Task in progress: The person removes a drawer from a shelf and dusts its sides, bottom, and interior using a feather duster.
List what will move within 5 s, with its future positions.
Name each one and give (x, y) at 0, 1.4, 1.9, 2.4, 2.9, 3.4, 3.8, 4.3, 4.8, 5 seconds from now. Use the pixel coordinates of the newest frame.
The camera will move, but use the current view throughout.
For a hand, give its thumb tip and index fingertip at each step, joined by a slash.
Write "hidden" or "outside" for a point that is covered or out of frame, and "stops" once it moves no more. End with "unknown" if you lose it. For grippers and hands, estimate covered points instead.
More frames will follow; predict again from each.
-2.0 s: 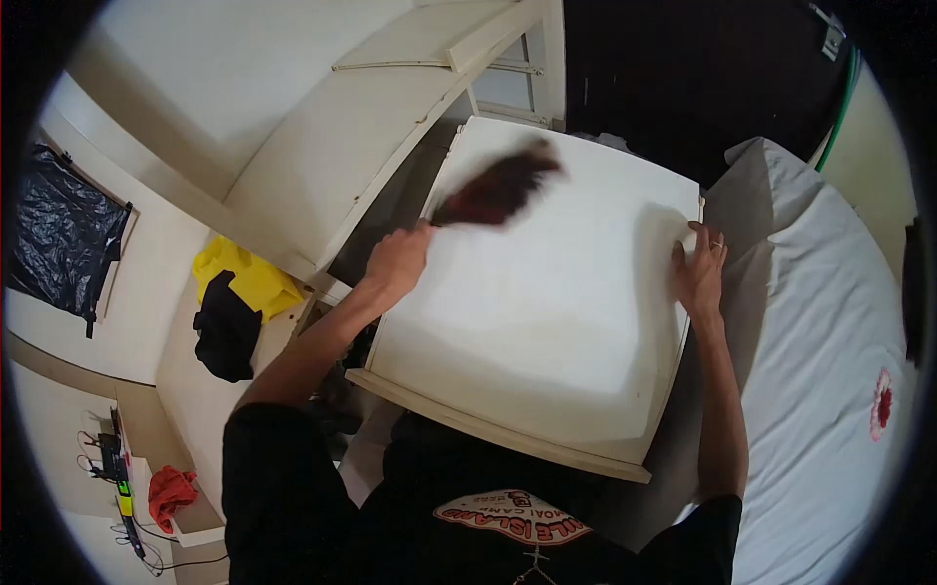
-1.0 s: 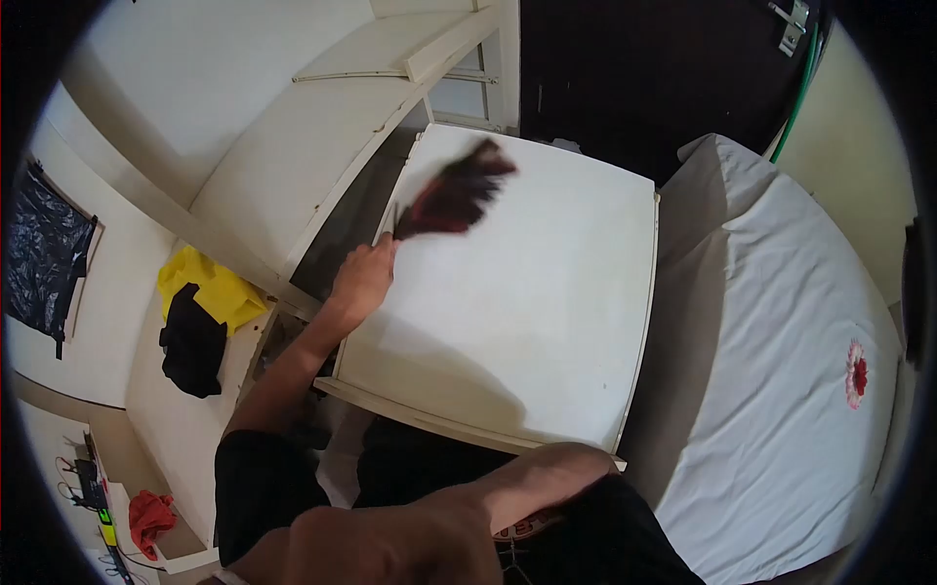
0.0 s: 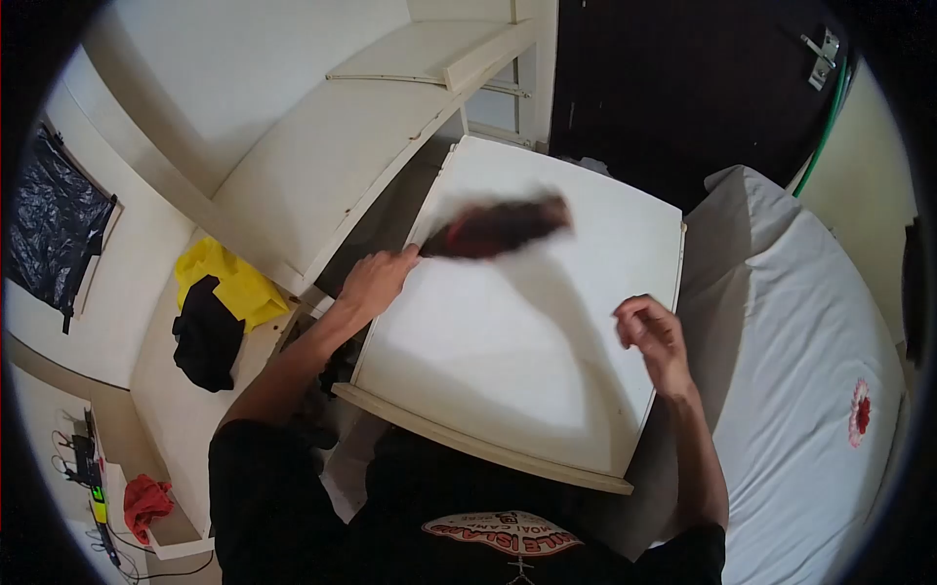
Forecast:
dark red feather duster: (480, 234) (472, 241) (512, 244) (549, 202) (498, 263) (523, 249) (538, 246) (491, 267) (491, 221) (525, 176)
white wooden drawer: (527, 297) (527, 297) (527, 297) (527, 297) (531, 296) (545, 282) (544, 286) (540, 285) stops
left hand: (406, 262)/(406, 258) (404, 275)/(398, 273) (490, 327)/(494, 321) (321, 365)/(316, 357) (352, 345)/(358, 352) (368, 329)/(373, 336) (361, 323)/(364, 336) (350, 322)/(356, 337) stops
right hand: (625, 324)/(617, 314) (621, 315)/(615, 307) (505, 316)/(499, 320) (586, 255)/(586, 250) (577, 274)/(574, 256) (591, 283)/(594, 273) (594, 291)/(596, 281) (563, 284)/(565, 275) (561, 238)/(567, 235) (565, 221)/(572, 219)

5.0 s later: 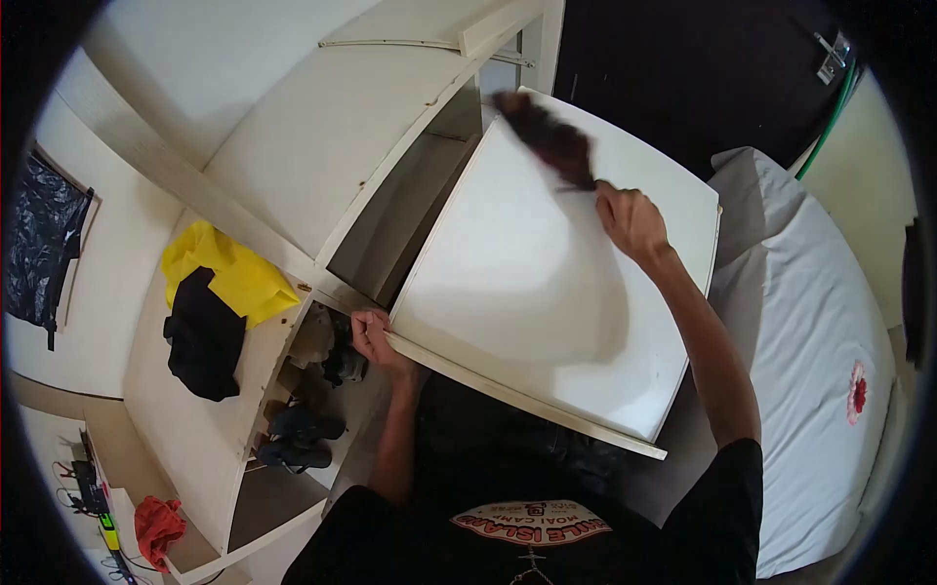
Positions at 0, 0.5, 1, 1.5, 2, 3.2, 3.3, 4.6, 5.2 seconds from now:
dark red feather duster: (559, 148) (550, 155) (512, 223) (475, 309) (469, 341) (509, 276) (510, 325) (574, 171) (603, 191)
left hand: (366, 314)/(378, 326) (347, 324)/(376, 328) (357, 320)/(374, 326) (354, 320)/(355, 310) (357, 320)/(351, 310) (353, 322)/(354, 309) (353, 322)/(354, 309) (355, 323)/(373, 308) (356, 315)/(386, 308)
right hand: (602, 197)/(608, 195) (599, 208)/(600, 202) (586, 246)/(585, 234) (564, 307)/(554, 291) (553, 333)/(547, 320) (590, 316)/(586, 307) (598, 307)/(592, 298) (640, 221)/(641, 218) (670, 220)/(667, 217)

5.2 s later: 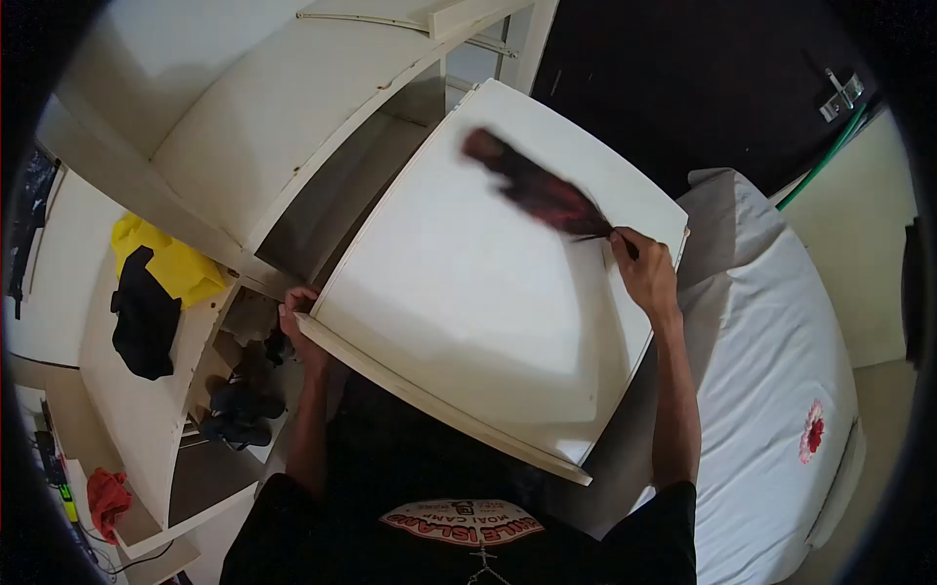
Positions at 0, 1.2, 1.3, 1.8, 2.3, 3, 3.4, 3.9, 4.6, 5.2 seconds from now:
dark red feather duster: (550, 197) (613, 190) (565, 206) (555, 214) (562, 208) (552, 230) (520, 266) (529, 265) (493, 349) (541, 316)
left hand: (280, 305)/(311, 299) (289, 302)/(311, 298) (287, 303)/(305, 300) (283, 300)/(293, 296) (280, 306)/(289, 301) (281, 305)/(291, 300) (283, 306)/(292, 301) (283, 310)/(294, 305) stops
right hand: (621, 237)/(620, 233) (639, 249)/(639, 247) (637, 249)/(636, 246) (623, 264)/(624, 258) (614, 272)/(615, 268) (618, 277)/(620, 270) (595, 311)/(595, 306) (572, 348)/(575, 337) (580, 388)/(573, 374) (591, 404)/(587, 392)

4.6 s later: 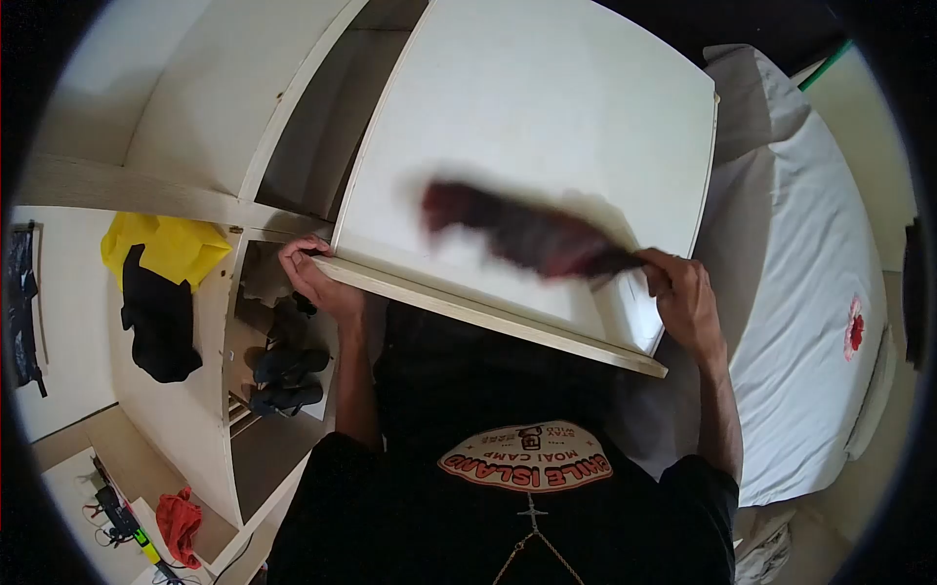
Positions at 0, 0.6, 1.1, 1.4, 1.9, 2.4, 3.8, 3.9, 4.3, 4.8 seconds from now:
dark red feather duster: (549, 240) (596, 196) (563, 188) (589, 195) (617, 223) (638, 193) (669, 137) (599, 180) (634, 119) (589, 91)
white wooden drawer: (530, 158) (540, 157) (539, 149) (540, 150) (540, 145) (544, 147) (542, 138) stops
right hand: (653, 272)/(642, 257) (666, 289)/(659, 276) (647, 274)/(639, 255) (656, 290)/(651, 275) (678, 317)/(672, 308) (686, 299)/(682, 280) (694, 237)/(696, 218) (689, 236)/(687, 215) (692, 202)/(693, 192) (679, 145)/(680, 145)

